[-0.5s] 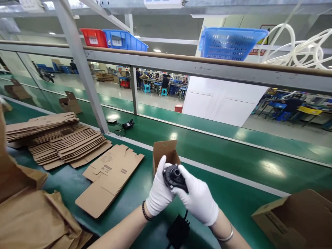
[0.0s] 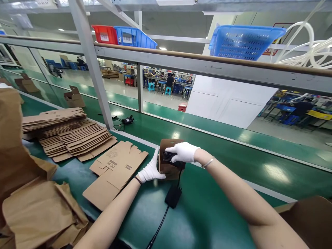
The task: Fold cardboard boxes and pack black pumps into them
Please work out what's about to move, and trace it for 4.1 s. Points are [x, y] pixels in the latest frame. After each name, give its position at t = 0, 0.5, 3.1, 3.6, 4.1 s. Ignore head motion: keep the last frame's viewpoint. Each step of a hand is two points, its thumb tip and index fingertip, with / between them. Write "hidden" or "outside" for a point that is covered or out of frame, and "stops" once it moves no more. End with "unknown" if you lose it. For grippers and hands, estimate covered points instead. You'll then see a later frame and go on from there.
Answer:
black pump with cable: [173, 159] hidden [175, 165] [175, 161] [176, 157]
brown cardboard box: [171, 163] [175, 162] [178, 164] [180, 161] [180, 153]
left hand: [168, 175]/[159, 147] [170, 176]/[163, 148] [169, 167]/[167, 167] [172, 179]/[171, 174] [152, 145]/[148, 140]
right hand: [172, 161]/[166, 153] [157, 157]/[159, 153] [177, 161]/[176, 160] [176, 167]/[173, 166] [183, 164]/[182, 163]

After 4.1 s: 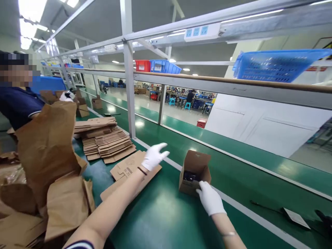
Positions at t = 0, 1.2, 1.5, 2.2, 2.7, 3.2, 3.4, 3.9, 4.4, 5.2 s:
brown cardboard box: [195, 174] [178, 135] stops
brown cardboard box: [127, 173] [201, 203] [208, 208] [213, 207] [209, 203] [212, 203] [203, 181] [188, 173] [177, 164] [190, 193]
left hand: [167, 159]/[164, 152] [187, 173]/[196, 177] [194, 173]/[187, 169] [195, 182]/[197, 174] [190, 186]/[197, 184] [208, 226]/[206, 189] [191, 182]/[187, 167] [162, 158]/[162, 153] [157, 155]/[159, 150] [178, 180]/[177, 169]
right hand: [199, 187]/[197, 186] [208, 181]/[207, 170] [225, 189]/[210, 181] [217, 196]/[209, 182] [219, 202]/[210, 194] [227, 212]/[217, 203] [244, 197]/[233, 179] [213, 189]/[210, 177] [248, 188]/[256, 183] [208, 183]/[206, 173]

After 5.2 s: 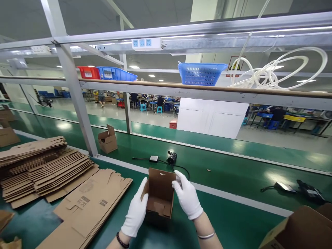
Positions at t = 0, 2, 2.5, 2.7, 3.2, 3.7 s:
brown cardboard box: [159, 197] [153, 194] stops
black pump with cable: [310, 192] [310, 192] [235, 175] [232, 173] [173, 217] outside
left hand: [149, 189]/[147, 177] [183, 246]/[191, 229] unknown
right hand: [175, 181]/[173, 172] [205, 209]/[206, 207] [237, 173]/[240, 175] [238, 168]/[236, 173] [188, 226]/[186, 203] [178, 213]/[186, 214]

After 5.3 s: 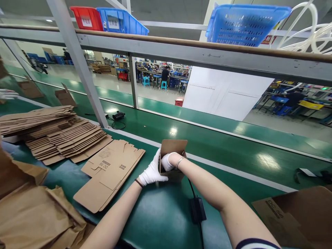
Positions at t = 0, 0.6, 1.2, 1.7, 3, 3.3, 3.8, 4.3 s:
brown cardboard box: [172, 160] [174, 160] [176, 164] [180, 163] [181, 143] [188, 133] [189, 131] [189, 131]
black pump with cable: [163, 166] [171, 170] [181, 175] hidden [177, 145] hidden hidden hidden
brown cardboard box: [110, 173] [110, 173] [110, 173] [110, 173] [114, 171] [116, 170] [177, 168] [190, 166]
left hand: [168, 177]/[161, 147] [166, 180]/[170, 171] [170, 179]/[170, 174] [171, 175]/[169, 173] [128, 147]/[113, 140] [124, 142]/[112, 136] [171, 145]/[177, 147] [180, 154]/[173, 146]
right hand: [167, 171]/[164, 169] [201, 208]/[196, 187] [181, 167]/[177, 158] [175, 168]/[174, 163] [185, 152]/[183, 149] [186, 142]/[187, 134] [191, 148]/[191, 143] [206, 158]/[195, 156]

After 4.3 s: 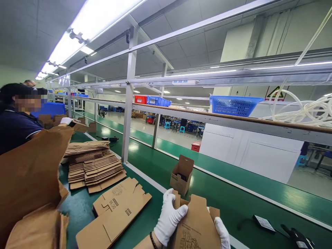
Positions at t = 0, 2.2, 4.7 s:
brown cardboard box: [196, 227] [170, 192] [178, 238]
left hand: [185, 205]/[180, 195] [152, 180]/[154, 174] [177, 225]/[171, 199]
right hand: [215, 219]/[203, 214] [218, 205]/[214, 196] [199, 210]/[195, 208]

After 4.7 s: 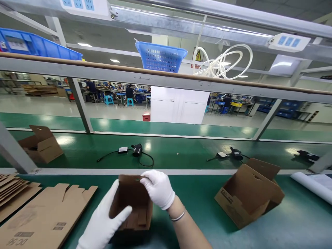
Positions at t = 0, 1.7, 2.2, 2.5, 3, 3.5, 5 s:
brown cardboard box: [133, 206] [114, 198] stops
black pump with cable: [236, 154] [236, 154] [203, 152] [200, 160] [192, 185] [158, 215] [71, 248]
right hand: [143, 177]/[140, 177] [183, 157]/[187, 155] [205, 160]/[209, 160] unknown

